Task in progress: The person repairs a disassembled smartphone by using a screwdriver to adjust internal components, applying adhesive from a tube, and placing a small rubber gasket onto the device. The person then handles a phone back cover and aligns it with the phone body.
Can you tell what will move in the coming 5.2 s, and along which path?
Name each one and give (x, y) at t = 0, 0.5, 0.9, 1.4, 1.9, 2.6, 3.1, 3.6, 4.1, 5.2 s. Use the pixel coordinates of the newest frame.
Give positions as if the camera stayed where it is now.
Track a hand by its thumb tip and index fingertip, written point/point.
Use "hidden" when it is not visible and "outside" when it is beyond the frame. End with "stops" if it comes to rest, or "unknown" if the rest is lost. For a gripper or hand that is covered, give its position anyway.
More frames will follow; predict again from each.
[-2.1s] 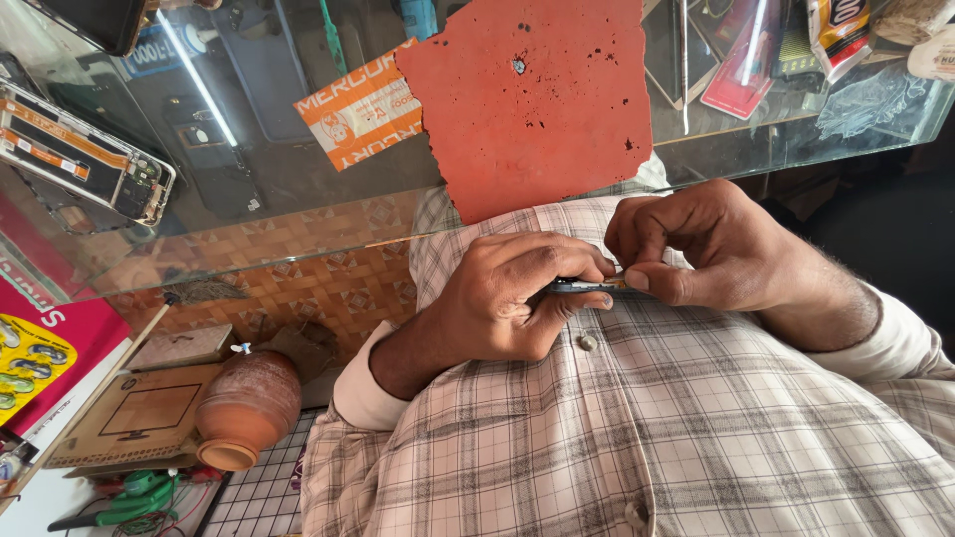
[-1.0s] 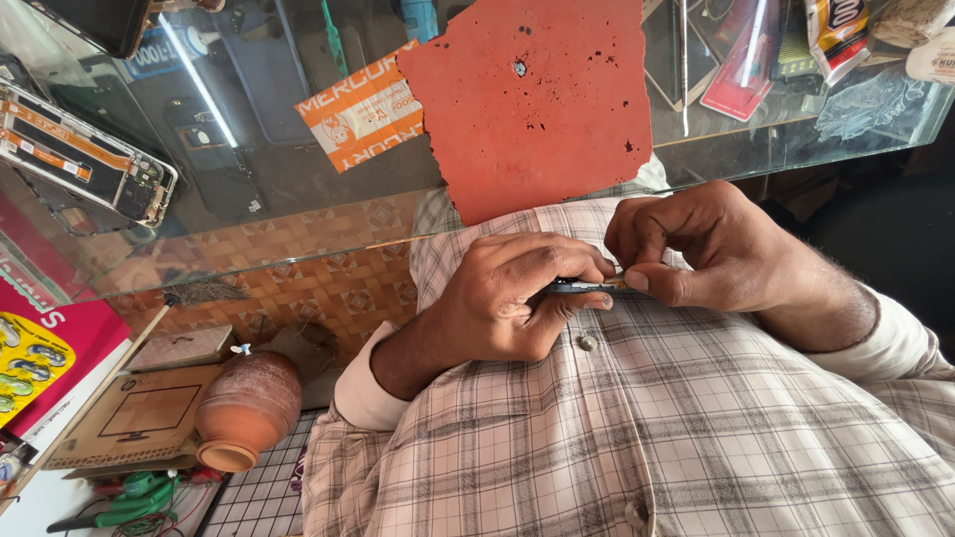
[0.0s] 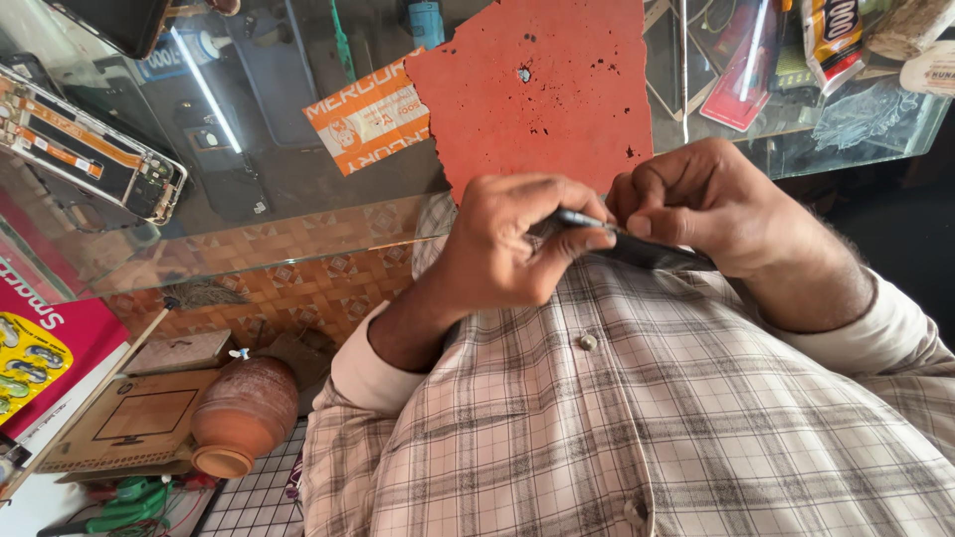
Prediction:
opened smartphone body with white battery: (627, 245) (618, 201) (559, 97) (549, 44) (535, 84) (533, 85) (521, 74) stops
stripped phone frame with orange flex cables: (87, 148) (87, 148) (87, 148) (87, 148) (87, 148) (87, 148) (87, 148) (67, 140) (82, 133) (80, 165)
left hand: (610, 237)/(594, 220) (619, 159)/(599, 151) (575, 39)/(548, 26) (542, 82)/outside (519, 149)/(495, 85) (385, 80)/(361, 61) (186, 125)/(138, 137) (183, 144)/(66, 176) (190, 141)/(70, 168) (294, 147)/(207, 152)
right hand: (643, 229)/(666, 236) (641, 158)/(664, 170) (611, 33)/(607, 67) (588, 79)/(586, 42) (569, 104)/(547, 81) (579, 122)/(564, 86) (693, 44)/(705, 39) (750, 15)/(762, 1) (683, 1)/outside (629, 57)/(629, 56)

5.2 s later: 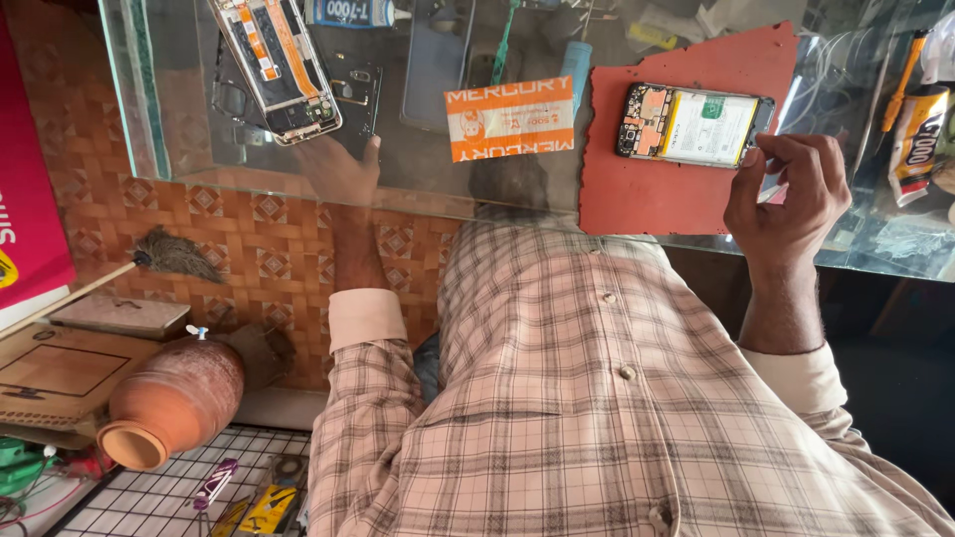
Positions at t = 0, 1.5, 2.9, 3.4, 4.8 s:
opened smartphone body with white battery: (694, 127) (676, 121) (684, 120) (674, 125) (670, 123)
black phone back cover with orange outline: hidden (353, 271) (531, 57) stops
left hand: (382, 135)/(301, 110) (393, 287)/(302, 297) (449, 216)/(446, 226) (380, 146)/(372, 145) (376, 103)/(364, 106)
right hand: (759, 153)/(760, 152) (729, 121)/(733, 112) (676, 159)/(712, 97) (678, 162)/(714, 102) (669, 165)/(708, 104)

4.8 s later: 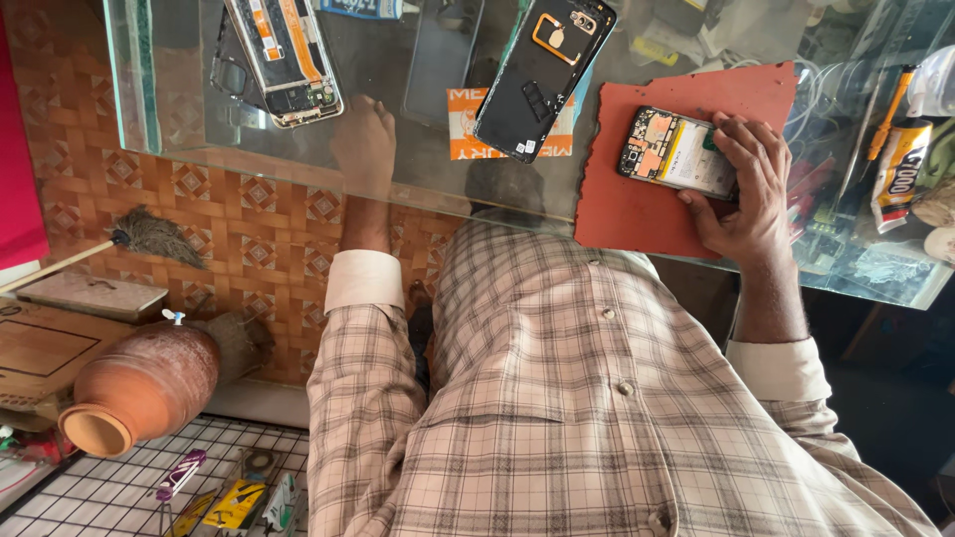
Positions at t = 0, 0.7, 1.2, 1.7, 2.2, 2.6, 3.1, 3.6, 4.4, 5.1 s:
opened smartphone body with white battery: (685, 154) (710, 145) (735, 156) (786, 157) (795, 178) stops
black phone back cover with orange outline: (543, 78) (543, 78) (543, 78) (547, 77) (553, 82) (546, 82) (517, 89) (449, 66) (430, 76) (507, 70)
black phone housing with pale inner panel: hidden hidden hidden hidden hidden hidden (585, 75) (543, 97) (534, 107) (746, 120)
left hand: (384, 98)/(372, 100) (443, 277)/(443, 278) (525, 83)/(519, 73) (531, 102)/(521, 98) (544, 99)/(529, 93) (563, 171)/(496, 71) (527, 147)/(475, 73) (480, 119)/(407, 61) (464, 134)/(395, 76) (569, 133)/(517, 76)
right hand: (673, 189)/(718, 133) (673, 192)/(714, 134) (675, 198)/(709, 148) (679, 210)/(714, 159) (788, 108)/(800, 112) (641, 127)/(655, 114) (600, 138)/(589, 125) (555, 203)/(566, 174) (534, 183)/(589, 89) (696, 207)/(758, 145)

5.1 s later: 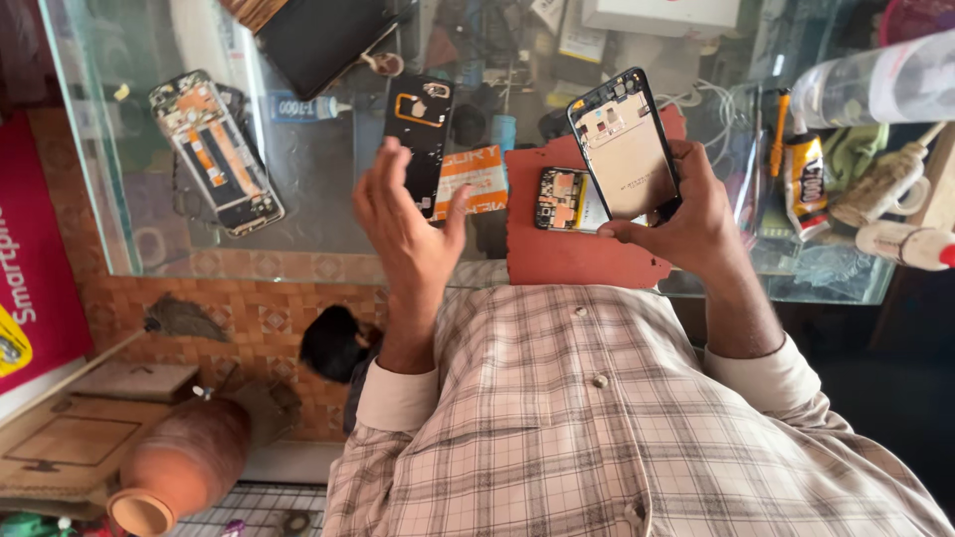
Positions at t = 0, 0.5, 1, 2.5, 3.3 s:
opened smartphone body with white battery: (585, 201) (625, 194) (623, 191) (635, 178) (665, 175)
black phone housing with pale inner panel: (625, 146) (672, 159) (665, 161) (659, 98) (678, 96)
yellow and black adhesive tube: (806, 185) (806, 185) (806, 185) (806, 185) (816, 156)
left hand: (472, 186)/(409, 150) (586, 243)/(565, 146) (563, 238)/(549, 148) (579, 212)/(570, 165) (574, 232)/(570, 177)
right hand: (606, 227)/(649, 163) (674, 208)/(682, 162) (696, 216)/(689, 170) (667, 141)/(667, 111) (802, 179)/(827, 153)

